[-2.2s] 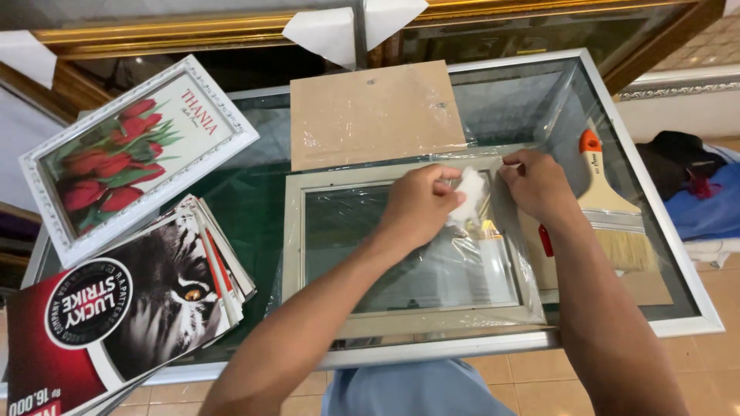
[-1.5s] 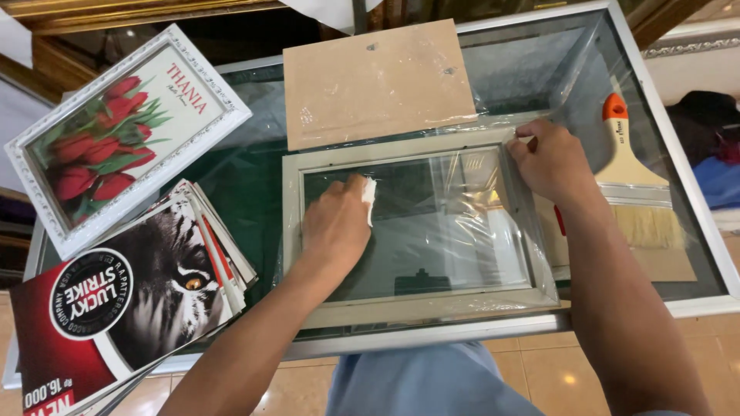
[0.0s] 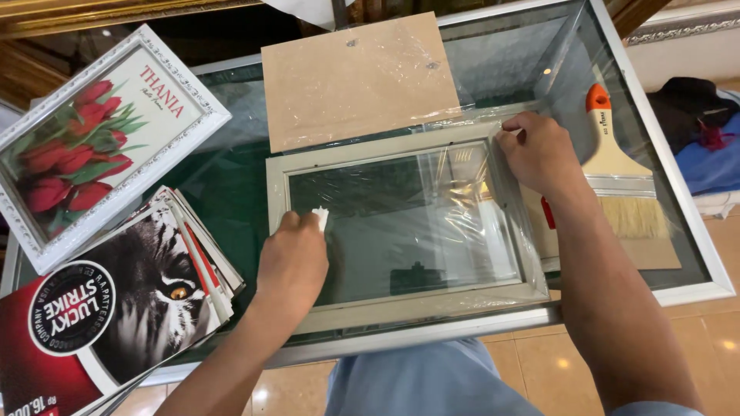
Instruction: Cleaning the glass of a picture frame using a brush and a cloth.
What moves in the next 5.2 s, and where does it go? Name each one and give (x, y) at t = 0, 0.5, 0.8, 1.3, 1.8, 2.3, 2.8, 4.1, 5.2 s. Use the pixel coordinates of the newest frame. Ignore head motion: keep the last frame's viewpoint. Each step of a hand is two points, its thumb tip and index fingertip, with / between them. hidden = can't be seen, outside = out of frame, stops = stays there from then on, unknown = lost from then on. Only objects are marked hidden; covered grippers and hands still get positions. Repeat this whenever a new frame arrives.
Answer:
crumpled white tissue: (319, 218) (426, 195) (485, 183) (433, 206) (333, 250) (489, 224) (472, 178) (487, 183) (317, 178)
left hand: (311, 240)/(311, 226) (421, 212)/(419, 201) (479, 202)/(474, 194) (430, 213)/(430, 194) (325, 255)/(323, 241) (480, 236)/(473, 227) (459, 198)/(465, 193) (479, 199)/(480, 184) (314, 191)/(310, 184)
right hand: (507, 134)/(506, 127) (499, 138)/(505, 123) (497, 143)/(502, 127) stops

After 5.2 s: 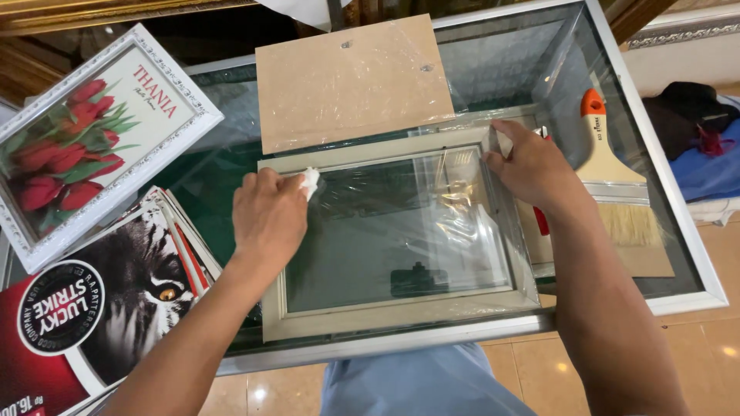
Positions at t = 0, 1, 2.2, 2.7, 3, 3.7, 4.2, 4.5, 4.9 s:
crumpled white tissue: (309, 181) (434, 165) (295, 185) (299, 297) (328, 298) (504, 249) (443, 189) (381, 257) (473, 175)
left hand: (305, 194)/(302, 187) (314, 332)/(262, 276) (339, 340)/(258, 273) (346, 339)/(258, 272) (346, 336)/(271, 271) (346, 332)/(277, 269) stops
right hand: (492, 154)/(495, 125) (437, 176)/(435, 168) (320, 202)/(292, 186) (315, 325)/(290, 296) (342, 319)/(320, 315) (530, 271)/(492, 252) (469, 218)/(447, 201) (390, 261)/(382, 256) (507, 193)/(490, 191)

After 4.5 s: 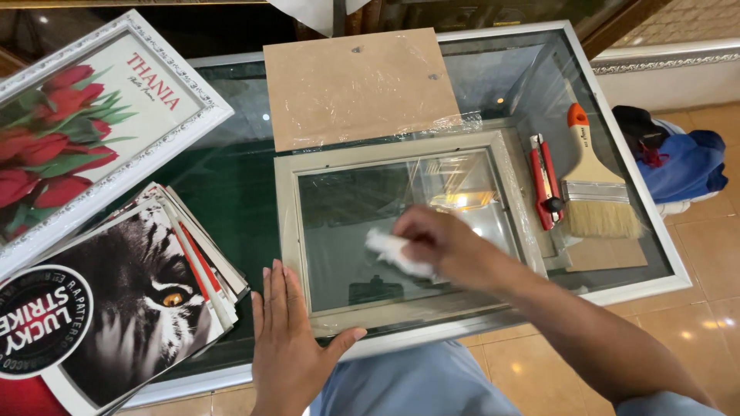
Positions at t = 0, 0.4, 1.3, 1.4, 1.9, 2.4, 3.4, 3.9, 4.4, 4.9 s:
crumpled white tissue: (397, 251) (474, 174) (344, 182) (318, 188) (420, 194) (463, 187) (420, 246) (453, 206) (301, 259) (436, 189)
right hand: (406, 254)/(396, 250) (505, 190)/(490, 188) (384, 198)/(362, 185) (358, 199)/(330, 188) (436, 218)/(420, 203) (503, 193)/(464, 187) (437, 269)/(425, 245) (448, 220)/(441, 197) (329, 272)/(322, 268) (455, 215)/(442, 198)

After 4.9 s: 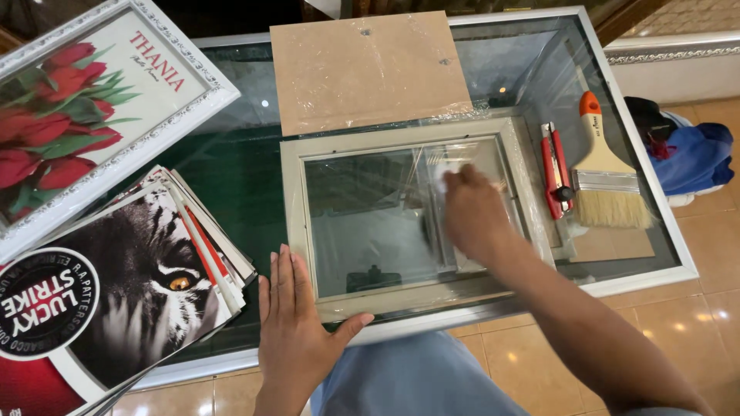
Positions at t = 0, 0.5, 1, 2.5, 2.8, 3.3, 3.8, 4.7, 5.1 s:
crumpled white tissue: (444, 179) (474, 159) (402, 156) (323, 173) (328, 161) (415, 151) (490, 144) (467, 146) (311, 167)
right hand: (464, 206)/(450, 189) (474, 168)/(462, 148) (421, 176)/(414, 168) (353, 195)/(317, 176) (340, 178)/(324, 159) (436, 177)/(409, 147) (501, 159)/(483, 140) (482, 166)/(475, 164) (340, 187)/(318, 169)

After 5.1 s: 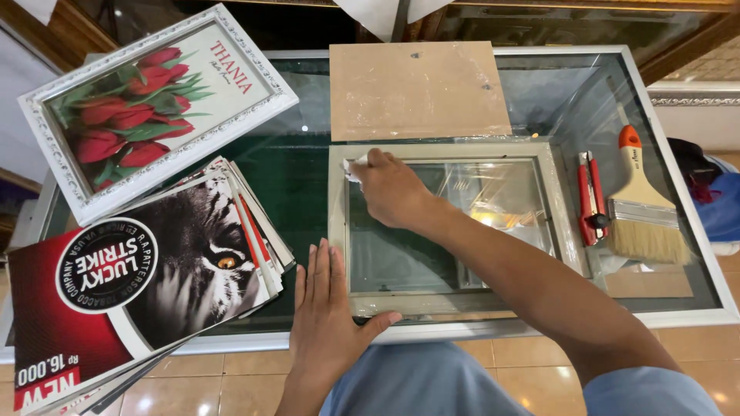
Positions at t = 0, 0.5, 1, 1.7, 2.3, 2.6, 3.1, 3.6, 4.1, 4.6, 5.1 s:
crumpled white tissue: (353, 169) (373, 258) (407, 284) (365, 170) (372, 186) (363, 169) (467, 157) (529, 160) (501, 259) (379, 263) (494, 352)
left hand: (399, 315)/(333, 247) (402, 327)/(330, 247) (405, 304)/(388, 288) (351, 183)/(359, 174) (373, 208)/(381, 197) (367, 183)/(361, 177) (460, 177)/(458, 176) (508, 175)/(508, 173) (484, 263)/(492, 269) (358, 278)/(362, 275) (472, 342)/(453, 326)
right hand: (378, 189)/(359, 171) (381, 272)/(354, 258) (414, 281)/(415, 292) (546, 186)/(554, 172) (544, 186)/(552, 176) (543, 189)/(552, 174) (540, 190)/(548, 175) (545, 196)/(549, 174) (544, 198)/(547, 176) (549, 206)/(555, 184) (496, 362)/(477, 338)

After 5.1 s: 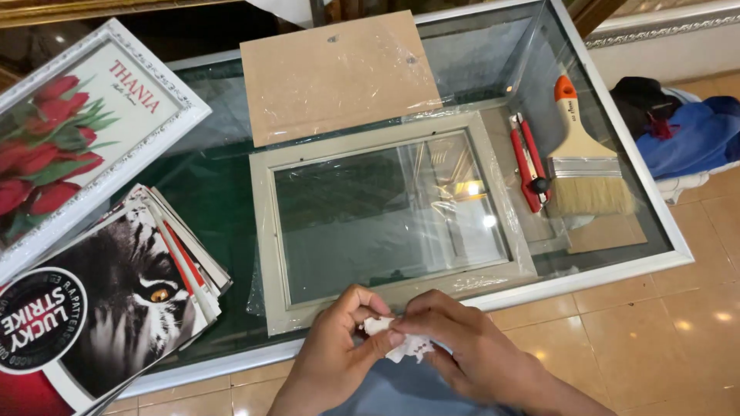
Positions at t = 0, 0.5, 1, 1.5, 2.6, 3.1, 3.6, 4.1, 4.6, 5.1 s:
crumpled white tissue: (399, 340) (453, 338) (370, 246) stops
wide paintbrush with orange-tipped handle: (580, 150) (580, 150) (580, 150) (568, 147) (279, 155) (547, 118) (304, 194) (359, 266) (455, 215) (484, 194)
left hand: (400, 330)/(384, 316) (268, 298)/(243, 274) (316, 315)/(262, 255) (325, 320)/(259, 256) (338, 322)/(252, 255) (335, 320)/(248, 257) (331, 320)/(234, 259) (334, 326)/(229, 263) (336, 321)/(238, 260) (334, 322)/(235, 260)
right hand: (420, 346)/(396, 327) (462, 345)/(462, 351) (498, 347)/(490, 347) (543, 192)/(577, 149) (268, 167)/(262, 132) (522, 133)/(530, 146) (321, 172)/(298, 158) (351, 297)/(324, 249) (427, 222)/(418, 174) (452, 205)/(439, 164)

